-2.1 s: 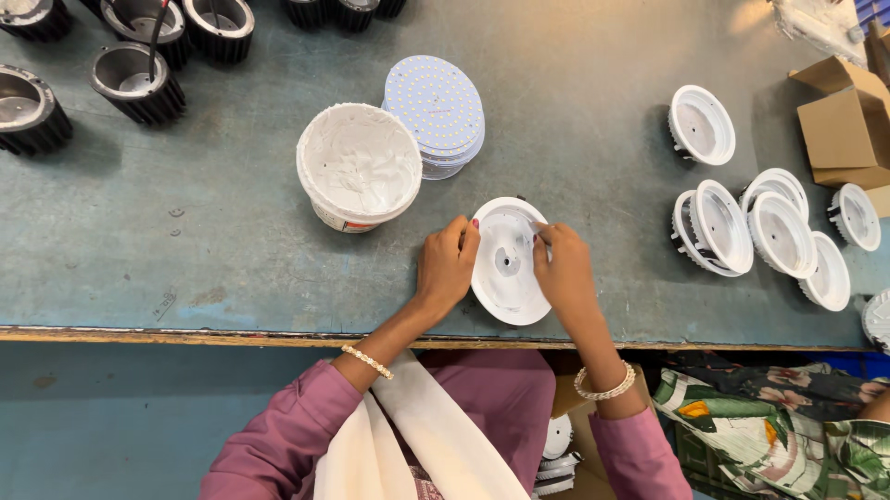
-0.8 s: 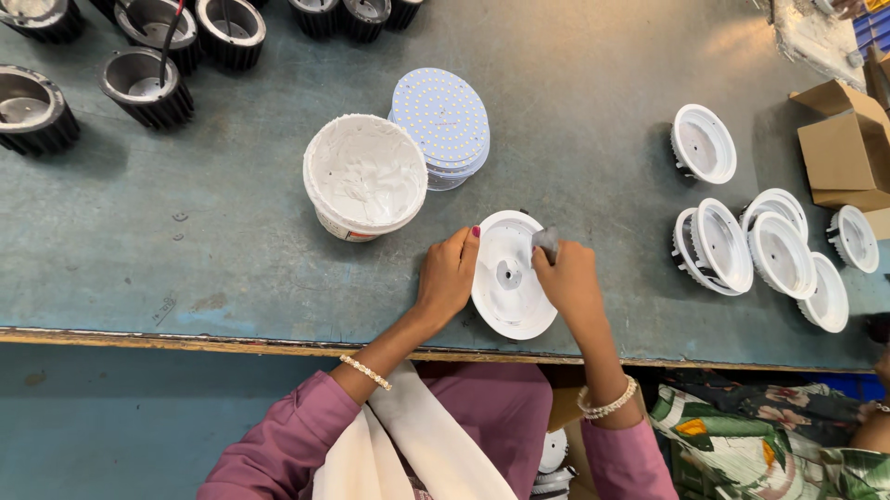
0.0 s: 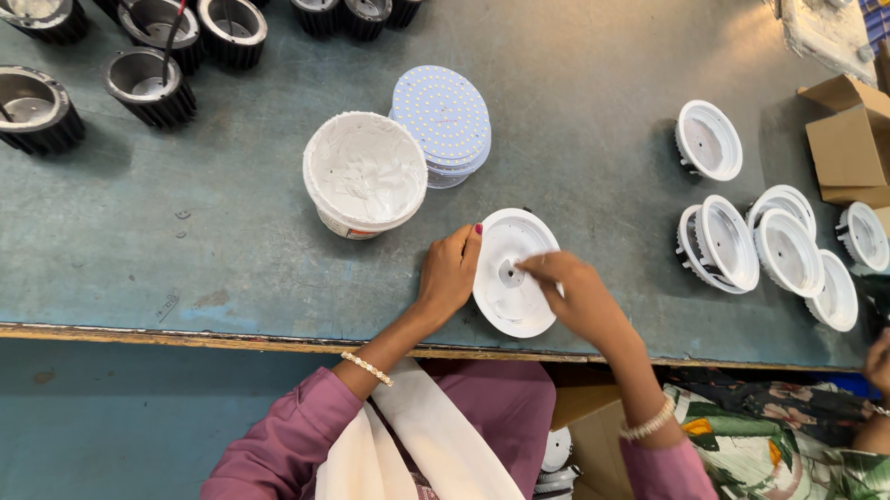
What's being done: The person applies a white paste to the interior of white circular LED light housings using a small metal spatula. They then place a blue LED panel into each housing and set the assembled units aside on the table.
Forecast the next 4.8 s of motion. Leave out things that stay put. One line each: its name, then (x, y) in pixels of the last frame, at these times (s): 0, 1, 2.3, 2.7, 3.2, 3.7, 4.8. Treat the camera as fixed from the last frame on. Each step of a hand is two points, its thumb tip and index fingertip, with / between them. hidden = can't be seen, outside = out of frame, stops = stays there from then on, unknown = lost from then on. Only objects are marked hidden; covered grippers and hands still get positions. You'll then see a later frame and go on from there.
small metal spatula: (523, 269) (523, 302) (537, 303) (512, 300) (499, 272) (554, 256) (507, 307)
right hand: (542, 283)/(517, 265) (537, 320)/(521, 298) (554, 320)/(538, 296) (513, 320)/(514, 286) (512, 290)/(494, 265) (564, 271)/(551, 250) (536, 317)/(505, 290)

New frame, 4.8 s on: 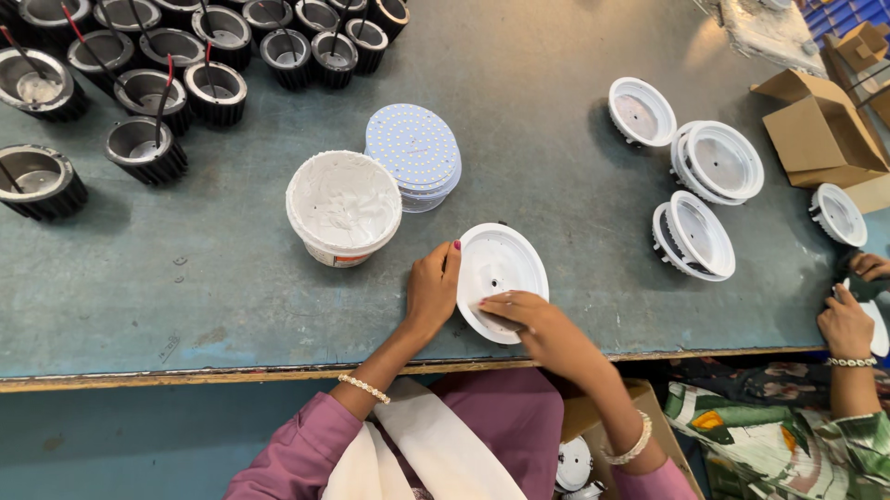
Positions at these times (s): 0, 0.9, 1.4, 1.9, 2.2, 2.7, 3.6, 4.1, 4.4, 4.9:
small metal spatula: (492, 315) (553, 264) (456, 222) (383, 256) (381, 258) (419, 214) (536, 282) (535, 300) (514, 313) (521, 268)
white paste tub with orange label: (343, 208) (343, 208) (362, 215) (385, 240) (387, 239) (363, 220) (353, 215) stops
left hand: (455, 244)/(455, 265) (387, 297)/(328, 272) (382, 263)/(313, 188) (393, 275)/(347, 206) (393, 277)/(347, 207) (385, 267)/(317, 190) (460, 282)/(455, 290) stops
right hand: (522, 321)/(488, 299) (550, 271)/(552, 253) (470, 229)/(461, 211) (409, 264)/(382, 253) (409, 264)/(389, 248) (428, 223)/(441, 201) (541, 290)/(522, 273) (538, 311)/(525, 295) (514, 323)/(516, 317) (523, 275)/(510, 261)

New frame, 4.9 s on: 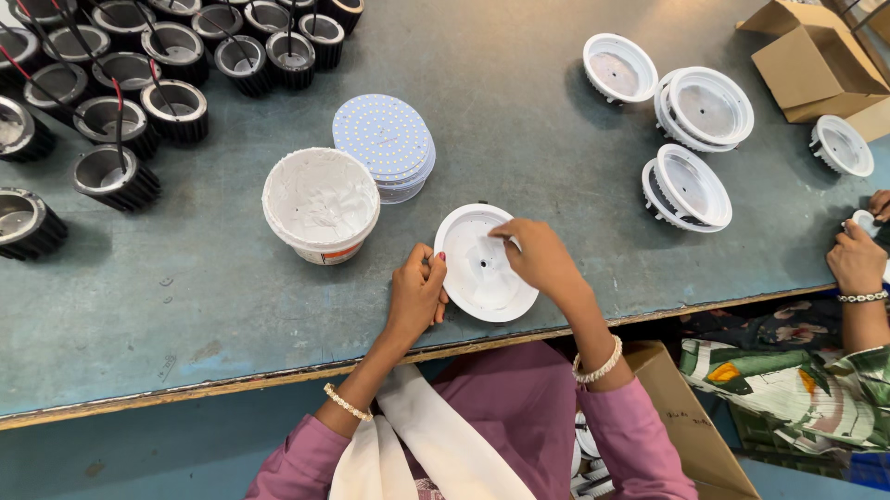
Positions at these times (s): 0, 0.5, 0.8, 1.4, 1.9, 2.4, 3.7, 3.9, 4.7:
small metal spatula: (505, 237) (548, 246) (558, 246) (568, 254) (582, 256) (548, 240) (598, 271) (582, 267) (605, 279)
white paste tub with orange label: (321, 206) (321, 206) (287, 201) (302, 200) stops
round blue LED panel: (381, 136) (381, 136) (381, 136) (391, 140) (459, 128) (489, 254) (534, 272) (540, 283) (535, 282)
left hand: (443, 256)/(443, 272) (413, 246)/(385, 219) (384, 232)/(345, 213) (453, 151)/(381, 91) (507, 160)/(446, 95) (448, 233)/(510, 220) (539, 273)/(544, 235) (557, 291)/(555, 240) (529, 262)/(554, 262)
right hand: (508, 244)/(493, 232) (542, 255)/(530, 239) (557, 248)/(545, 234) (568, 255)/(556, 240) (586, 253)/(569, 238) (546, 267)/(548, 232) (587, 268)/(585, 252) (576, 262)/(575, 252) (592, 274)/(596, 254)

